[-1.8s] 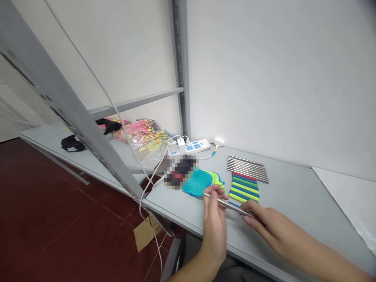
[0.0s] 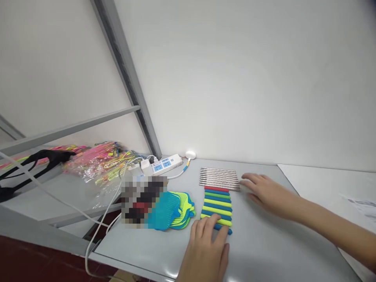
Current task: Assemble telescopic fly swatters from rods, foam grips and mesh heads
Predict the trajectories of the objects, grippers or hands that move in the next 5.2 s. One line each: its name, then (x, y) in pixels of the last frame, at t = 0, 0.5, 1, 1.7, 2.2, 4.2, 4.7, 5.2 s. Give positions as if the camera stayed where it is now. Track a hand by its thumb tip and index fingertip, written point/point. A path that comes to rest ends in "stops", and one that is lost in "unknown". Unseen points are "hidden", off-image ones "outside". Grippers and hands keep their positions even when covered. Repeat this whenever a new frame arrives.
steel telescopic rod: (219, 168) (219, 168) (219, 168) (219, 168) (219, 168) (217, 168) (217, 169) (211, 165)
blue foam grip: (220, 227) (215, 223) (215, 223) (215, 223) (215, 223) (221, 241) hidden hidden
left hand: (221, 242)/(228, 228) (285, 257)/(281, 229) (296, 277)/(280, 238) outside/(304, 265) outside (225, 254)/(224, 257) unknown
right hand: (249, 192)/(239, 186) (285, 255)/(286, 223) (286, 262)/(284, 227) outside/(272, 244) outside/(285, 276) (213, 164)/(215, 167) (206, 165)/(208, 168) (205, 162)/(207, 163)

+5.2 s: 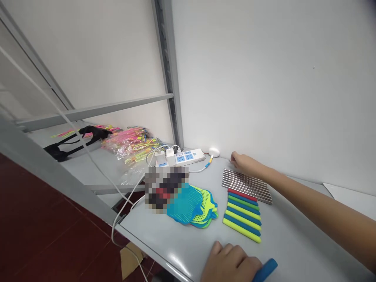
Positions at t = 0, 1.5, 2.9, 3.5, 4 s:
steel telescopic rod: (238, 165) (330, 228) (332, 253) outside (331, 277)
blue foam grip: hidden (236, 246) (234, 246) outside outside
right hand: (231, 161)/(232, 163) (357, 154)/(372, 202) outside/(361, 214) (307, 199)/(316, 257) (335, 196)/(312, 249)

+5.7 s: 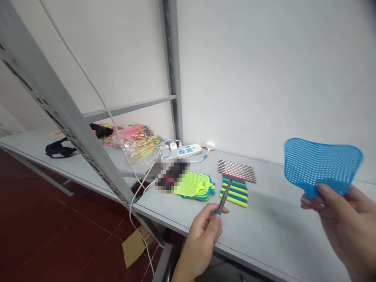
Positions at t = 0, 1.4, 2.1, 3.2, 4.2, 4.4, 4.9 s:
steel telescopic rod: (224, 197) (309, 271) (313, 281) outside (290, 270) (287, 268) (304, 266)
blue foam grip: (216, 216) (275, 277) outside hidden (242, 259) (236, 253) (211, 242)
blue mesh swatter head: (321, 166) outside outside outside outside outside outside
left hand: (219, 214)/(226, 213) outside/(304, 269) outside outside (304, 268)/outside (281, 250)/(272, 276) (258, 239)/(259, 272)
right hand: (312, 191)/(313, 194) outside outside outside/(331, 274) (333, 270)/(289, 240) (346, 269)/(311, 254) outside

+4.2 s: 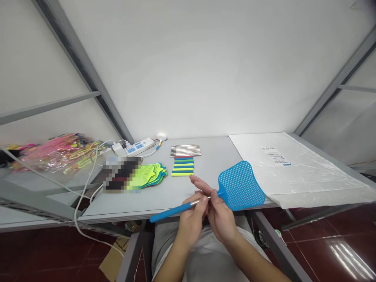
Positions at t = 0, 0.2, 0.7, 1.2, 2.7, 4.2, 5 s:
steel telescopic rod: (197, 202) (196, 202) (199, 195) (196, 199) (202, 201) (223, 190) (225, 185)
blue foam grip: (170, 212) (167, 211) (136, 212) (137, 211) (131, 221) (147, 223) (105, 216)
blue mesh swatter head: (241, 186) (245, 188) (275, 177) (275, 186) (284, 178) (300, 152) (338, 155)
left hand: (206, 197)/(206, 211) (197, 194)/(193, 212) (173, 194)/(178, 213) (193, 191)/(197, 210) (190, 196)/(185, 218) (195, 192)/(196, 211) (161, 190)/(152, 214)
right hand: (213, 190)/(195, 185) (221, 186)/(205, 187) (248, 176)/(231, 176) (216, 188)/(201, 194) (231, 184)/(221, 200) (223, 182)/(217, 192) (259, 170)/(252, 175)

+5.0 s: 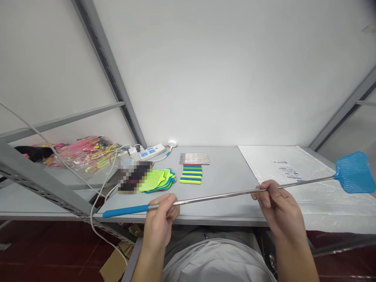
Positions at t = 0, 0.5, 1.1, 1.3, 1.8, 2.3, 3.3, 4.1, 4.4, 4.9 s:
steel telescopic rod: (235, 194) (238, 190) (252, 189) (248, 189) (205, 188) (207, 192) (209, 198) (208, 193) (209, 193) (219, 199)
blue foam grip: (126, 211) (122, 206) (147, 206) (143, 205) (105, 204) (106, 207) (123, 207) (143, 194) (148, 194) (180, 196)
blue mesh swatter head: (355, 173) (369, 173) (353, 164) (354, 167) (319, 168) (330, 174) (321, 183) (295, 188) (298, 192) (291, 205)
left hand: (174, 193)/(164, 216) (162, 188)/(158, 212) (163, 193)/(180, 196) (161, 191)/(170, 204) (115, 202)/(118, 199) (94, 213)/(114, 201) (126, 201)/(145, 202) (151, 191)/(166, 190) (150, 188)/(146, 187) (167, 187)/(169, 180)
right hand: (271, 183)/(263, 187) (299, 177)/(291, 181) (249, 185)/(241, 189) (251, 184)/(242, 189) (245, 179)/(238, 182) (277, 179)/(269, 181) (259, 189)/(248, 191) (244, 185)/(232, 182) (283, 180)/(260, 169) (269, 189)/(259, 172)

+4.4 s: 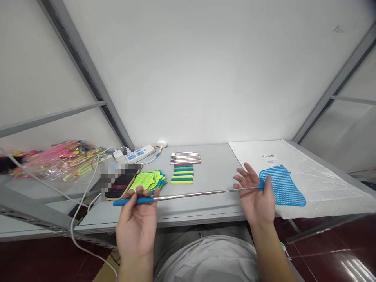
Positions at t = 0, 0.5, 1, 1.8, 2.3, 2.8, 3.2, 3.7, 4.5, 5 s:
steel telescopic rod: (200, 193) (210, 199) (222, 202) (239, 159) (224, 165) (222, 167) stops
blue foam grip: (133, 201) (169, 200) (198, 206) (240, 173) (228, 173) (225, 174) (223, 173) (226, 178) stops
blue mesh swatter head: (283, 186) (277, 200) (257, 198) (238, 133) (219, 155) (216, 155) (216, 154) stops
yellow foam grip: (182, 183) (182, 183) (182, 183) (182, 183) (182, 183) (182, 183) (182, 183) (181, 184) (183, 198) (182, 196)
steel telescopic rod: (185, 153) (185, 153) (185, 153) (185, 153) (185, 153) (185, 153) (185, 153) (185, 153) (186, 153) (204, 147)
left hand: (136, 195)/(131, 193) (156, 192)/(158, 183) (200, 206)/(200, 194) (203, 206)/(209, 201) (181, 193)/(184, 190) (181, 194)/(184, 191) (184, 197)/(184, 184) (185, 198)/(185, 184) (182, 201)/(185, 190) (181, 198)/(185, 193)
right hand: (270, 175)/(248, 165) (257, 184)/(248, 169) (238, 186)/(224, 174) (236, 170)/(243, 160) (228, 174)/(222, 170) (226, 176)/(225, 171) (222, 172)/(225, 172) (191, 156)/(190, 156) (186, 152)/(188, 154) (207, 153)/(208, 152)

